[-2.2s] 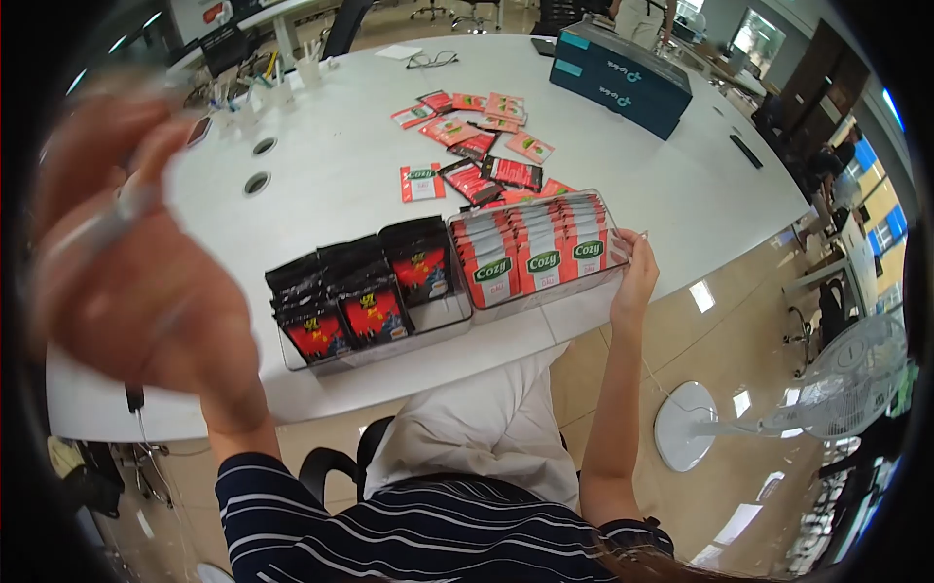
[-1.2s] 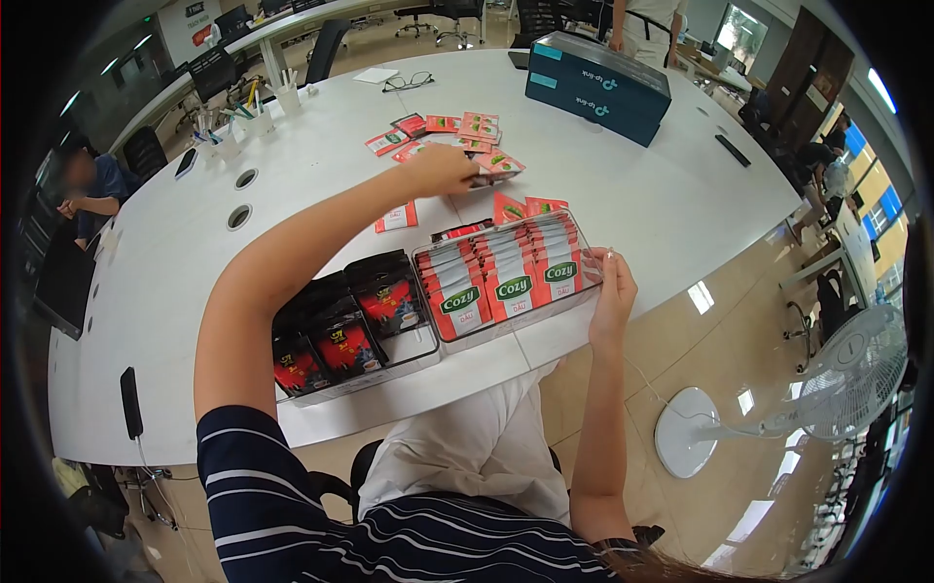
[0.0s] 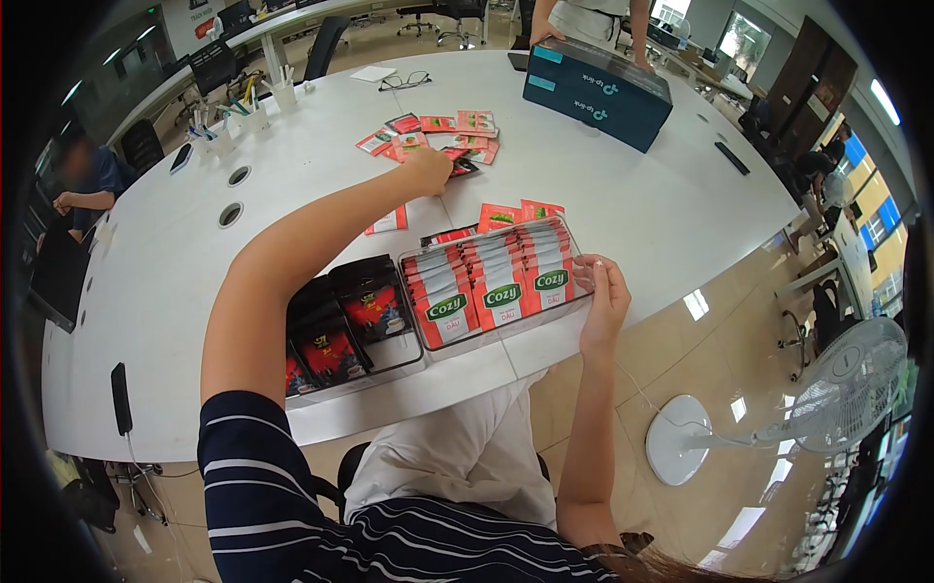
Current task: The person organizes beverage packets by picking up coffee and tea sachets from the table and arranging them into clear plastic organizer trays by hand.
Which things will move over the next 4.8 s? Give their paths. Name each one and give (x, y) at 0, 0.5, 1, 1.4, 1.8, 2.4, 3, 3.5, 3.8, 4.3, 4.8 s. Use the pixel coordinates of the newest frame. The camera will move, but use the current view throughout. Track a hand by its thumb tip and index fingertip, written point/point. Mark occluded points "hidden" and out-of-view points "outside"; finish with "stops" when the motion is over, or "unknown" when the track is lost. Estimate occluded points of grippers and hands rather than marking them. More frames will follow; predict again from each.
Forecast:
black and red coffee sachet: (461, 168) (440, 154) (391, 98) (478, 213) (433, 283) (391, 279) (364, 313) (346, 338) (366, 333) (360, 323) (342, 353)
black and red coffee sachet: (452, 159) (428, 159) (358, 113) (414, 228) (359, 248) (270, 182) (255, 174) (262, 188) (259, 203) (289, 240) (312, 279)
black and red coffee sachet: (417, 178) (401, 183) (387, 166) (375, 323) (316, 334) (270, 261) (256, 256) (258, 260) (252, 276) (256, 290) (266, 288)
left hand: (435, 194)/(431, 171) (416, 179)/(426, 156) (361, 140)/(371, 140) (378, 282)/(415, 231) (320, 296)/(349, 219) (250, 217)/(253, 160) (238, 210)/(241, 153) (244, 220)/(248, 162) (245, 229)/(251, 164) (271, 263)/(280, 188) (288, 311)/(309, 229)
right hand: (601, 264)/(584, 258) (601, 264)/(584, 258) (612, 274)/(598, 265) (528, 267)/(523, 231) (454, 302)/(480, 230) (429, 302)/(454, 277) (356, 368)/(334, 330) (365, 349)/(351, 310) (403, 326)/(371, 277) (372, 331)/(342, 251) (333, 274)/(342, 235)

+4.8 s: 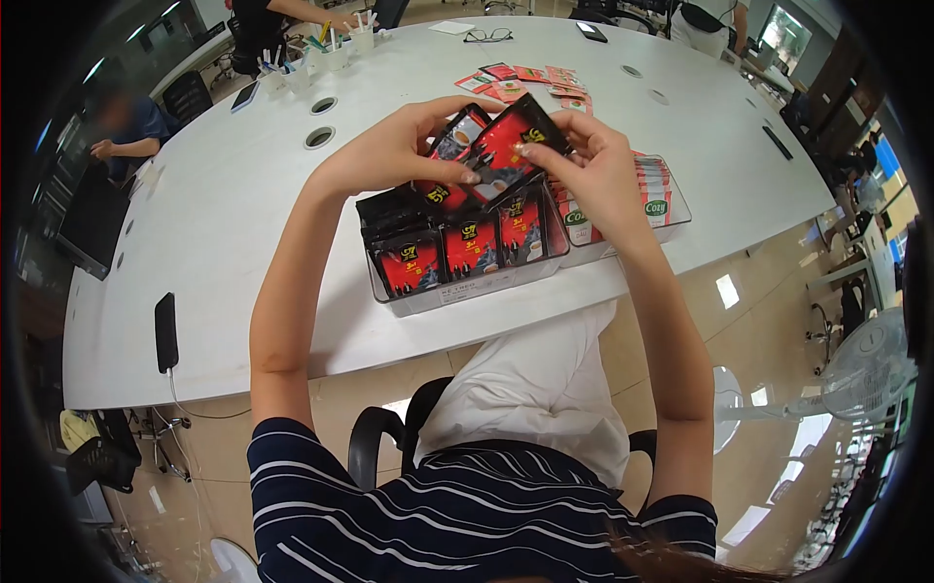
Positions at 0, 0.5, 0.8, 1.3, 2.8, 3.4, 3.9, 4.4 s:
black and red coffee sachet: (511, 149) (523, 233) stops
black and red coffee sachet: (450, 156) (451, 132) (459, 135) (496, 191) (467, 246) stops
left hand: (472, 180)/(499, 111) (442, 148)/(453, 81) (449, 137)/(455, 89) (489, 191)/(480, 164) (468, 256)/(466, 177) (483, 250)/(467, 180) (488, 207)/(472, 167) (509, 109)/(511, 104)
right hand: (527, 150)/(532, 121) (536, 232)/(532, 197) (517, 241)/(503, 167) (530, 220)/(519, 149) (525, 246)/(486, 151) (521, 245)/(485, 156) (686, 187)/(680, 164) (694, 202)/(674, 187)

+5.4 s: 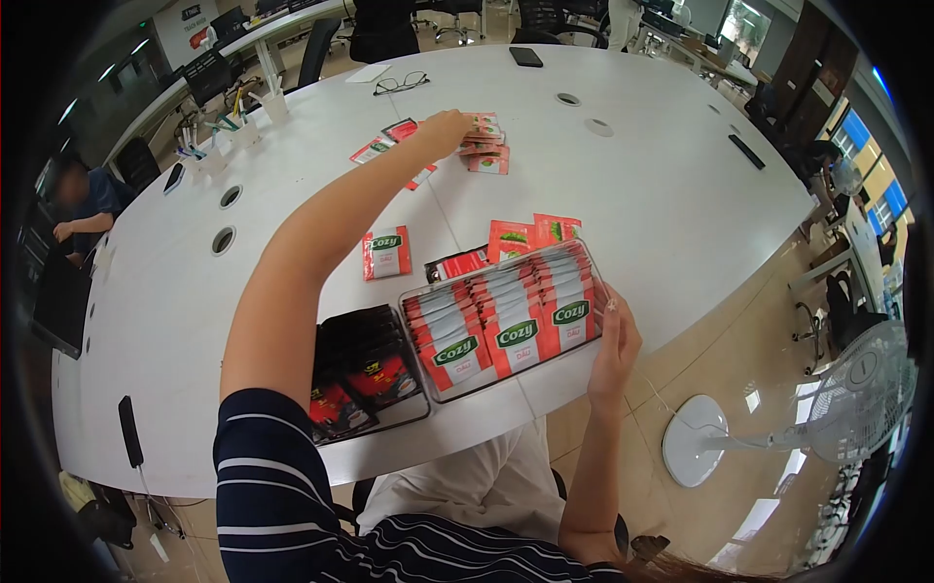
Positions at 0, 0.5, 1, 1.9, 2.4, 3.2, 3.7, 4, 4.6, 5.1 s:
pink Cozy peach tea sachet: (480, 128) (491, 134) (484, 128) (529, 405) (457, 364) stops
pink Cozy peach tea sachet: hidden (491, 140) (481, 134) (469, 429) (476, 430) (471, 431) (547, 331) (519, 350) (516, 349) (511, 347)
pink Cozy peach tea sachet: hidden hidden (478, 139) hidden hidden hidden (471, 452) (470, 460) (462, 465) (451, 454)
left hand: (460, 136)/(466, 130) (479, 145)/(480, 138) (475, 146)/(466, 140) (453, 462)/(460, 452) (449, 453)/(461, 434) (447, 448)/(459, 413) (456, 469)/(456, 432) (450, 465)/(452, 440) (458, 473)/(443, 457) (453, 467)/(464, 455)
right hand: (613, 304)/(601, 282) (607, 307)/(601, 283) (608, 306)/(602, 284) (562, 401)/(562, 385) (482, 349)/(482, 337) (477, 419)/(480, 406) (552, 326)/(554, 308) (523, 343)/(523, 319) (531, 336)/(533, 317) (480, 399)/(485, 386)

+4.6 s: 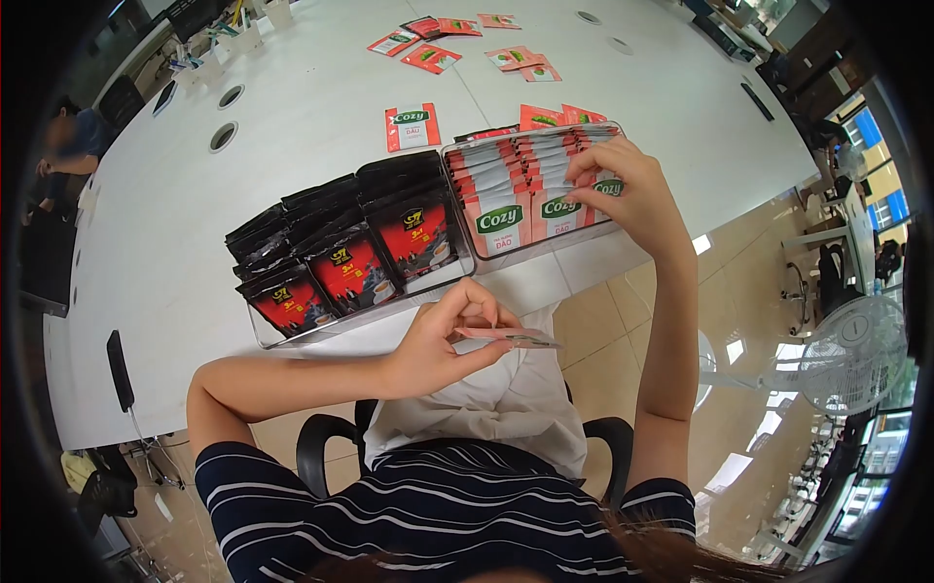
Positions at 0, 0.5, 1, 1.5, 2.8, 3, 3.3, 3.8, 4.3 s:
pink Cozy peach tea sachet: (506, 337) (495, 322) (495, 321) (611, 197) stops
left hand: (503, 345)/(489, 324) (502, 334)/(510, 322) (506, 345)/(521, 332) (506, 349)/(520, 334) unknown
right hand: (578, 198)/(582, 178) (530, 256)/(532, 246) (521, 306)/(518, 281) (633, 178)/(628, 169) unknown

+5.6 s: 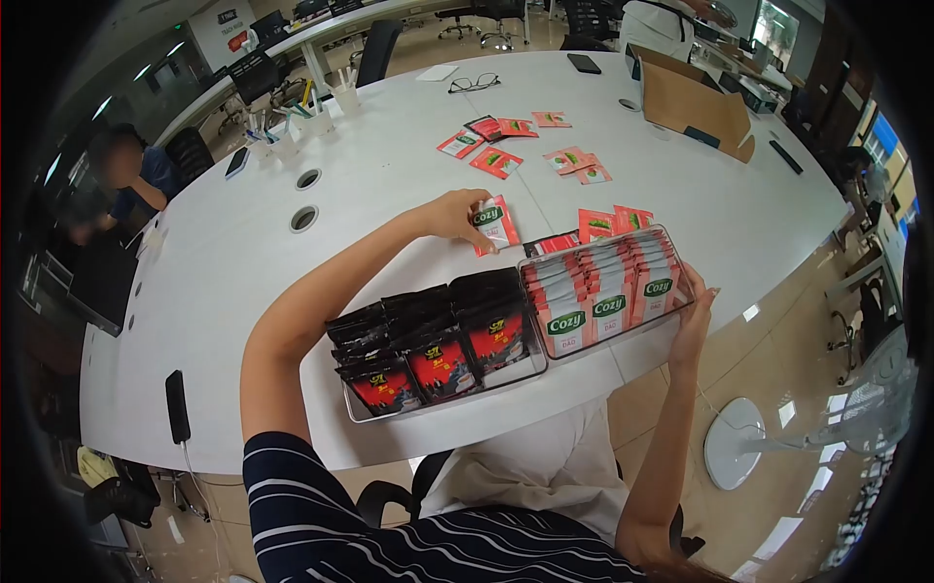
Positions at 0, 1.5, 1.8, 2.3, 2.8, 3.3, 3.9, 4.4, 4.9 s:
red Cozy strawberry tea sachet: (492, 224) (469, 148) (466, 151) (343, 252) (561, 381) (591, 324) (578, 326) (568, 327) (568, 327)
red Cozy strawberry tea sachet: (496, 162) (466, 141) (463, 144) (339, 257) (556, 396) (529, 372) (543, 387) (549, 382) (559, 374)
red Cozy strawberry tea sachet: (460, 144) (462, 134) (457, 135) (331, 243) (549, 402) (513, 399) (536, 373) (543, 370) (528, 350)
left hand: (489, 245)/(492, 206) (464, 152)/(453, 147) (458, 149)/(451, 143) (333, 273)/(308, 255) (549, 396)/(524, 392) (513, 390)/(503, 388) (531, 386)/(511, 385) (523, 397)/(517, 391) (519, 382)/(511, 374)
right hand: (713, 286)/(681, 262) (710, 287)/(679, 269) (712, 288)/(679, 267) (693, 320)/(697, 291) (599, 374)/(604, 350) (585, 330)/(590, 315) (594, 324)/(595, 320) (597, 345)/(581, 361) (596, 360)/(588, 358)

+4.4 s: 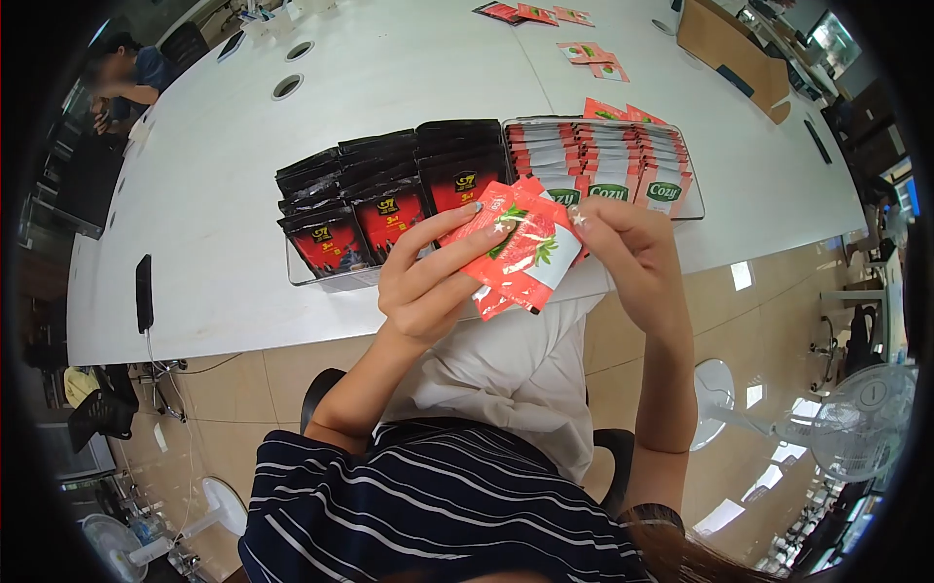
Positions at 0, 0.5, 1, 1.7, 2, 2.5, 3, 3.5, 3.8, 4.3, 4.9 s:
red Cozy strawberry tea sachet: (518, 255) (532, 248) (623, 196) (617, 200) stops
red Cozy strawberry tea sachet: (514, 240) (498, 213) (475, 204) (517, 225) (596, 230) (660, 202) stops
left hand: (485, 272)/(478, 262) (483, 253)/(472, 235) (486, 248)/(463, 221) (513, 275)/(503, 243) (525, 269)/(527, 254) (519, 264)/(527, 256) (520, 262)/(526, 257) (447, 153)/(467, 133) (492, 30)/(501, 10) (479, 32)/(496, 13) (489, 24)/(502, 10)
right hand: (586, 212)/(562, 233) (581, 235)/(571, 232) (661, 184)/(661, 171) (608, 206)/(608, 201) (616, 224)/(623, 197) (674, 196)/(683, 182) (629, 218)/(646, 216) (629, 221)/(632, 217) (628, 222)/(634, 218) (625, 229)/(633, 216) (627, 232)/(643, 215)

